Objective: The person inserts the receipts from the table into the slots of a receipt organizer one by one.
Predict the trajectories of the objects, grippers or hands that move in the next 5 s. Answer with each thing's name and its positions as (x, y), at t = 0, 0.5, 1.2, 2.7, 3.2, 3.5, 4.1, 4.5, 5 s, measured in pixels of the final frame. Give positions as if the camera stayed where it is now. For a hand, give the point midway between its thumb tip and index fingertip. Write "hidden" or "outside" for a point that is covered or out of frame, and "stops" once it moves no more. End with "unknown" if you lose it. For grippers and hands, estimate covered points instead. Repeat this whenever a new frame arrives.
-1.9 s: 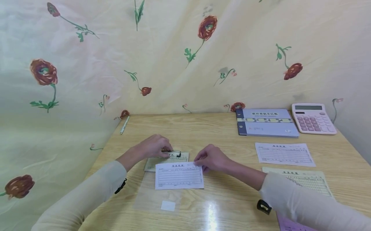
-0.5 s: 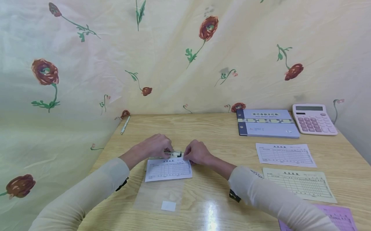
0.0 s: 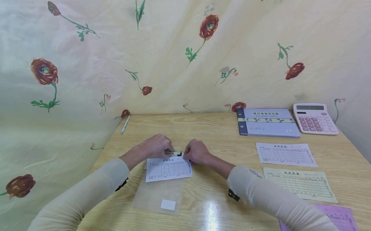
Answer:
right hand: (190, 158) (190, 158) (191, 158) (191, 156) (191, 156) (192, 157) (191, 156) (193, 153) (210, 148)

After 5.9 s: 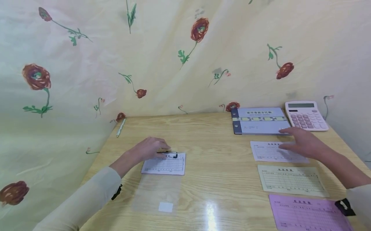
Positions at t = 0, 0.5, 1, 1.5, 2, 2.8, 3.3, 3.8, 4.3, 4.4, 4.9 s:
white paper receipt: (279, 152) (279, 152) (280, 151) (280, 152) (281, 150) (231, 149) (198, 166) (179, 176) (168, 175) (167, 174) (165, 172)
right hand: (286, 139) (301, 143) (303, 143) (304, 143) (303, 134) (252, 130) (217, 146) (198, 158) (189, 159) stops

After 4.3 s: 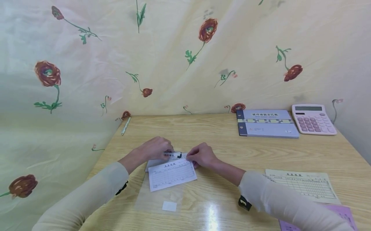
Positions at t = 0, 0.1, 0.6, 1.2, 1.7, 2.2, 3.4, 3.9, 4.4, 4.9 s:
white paper receipt: (172, 175) (171, 174) (169, 171) (169, 170) (168, 168) (167, 165) stops
right hand: (193, 159) (192, 158) (191, 158) (191, 158) (191, 158) (192, 157) (193, 157) (193, 156) (200, 153) (228, 150)

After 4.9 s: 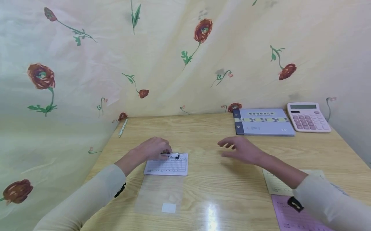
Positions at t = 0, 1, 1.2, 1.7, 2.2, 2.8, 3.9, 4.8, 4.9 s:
pale green paper receipt: (293, 184) (293, 184) (299, 182) (299, 182) (301, 183) (297, 179) (231, 163) (184, 173) (181, 172)
right hand: (226, 150) (308, 172) (313, 173) (320, 174) (324, 174) (320, 166) (246, 144) (200, 155) (198, 155)

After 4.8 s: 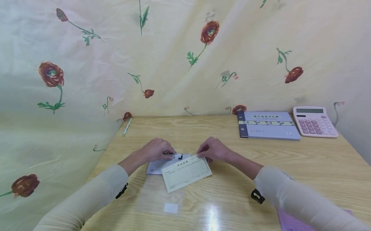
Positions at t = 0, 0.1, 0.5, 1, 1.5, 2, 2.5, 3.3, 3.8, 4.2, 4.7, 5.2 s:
pale green paper receipt: (187, 173) (184, 172) (176, 175) (171, 172) (171, 173) (171, 173) (169, 175) (168, 169) (168, 166) stops
right hand: (204, 156) (202, 156) (194, 159) (191, 160) (190, 160) (189, 158) (188, 161) (190, 160) stops

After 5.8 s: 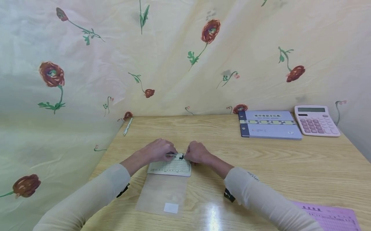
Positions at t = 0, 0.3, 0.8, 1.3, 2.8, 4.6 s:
right hand: (193, 159) (192, 158) (193, 163) (192, 163) (233, 154) (344, 211)

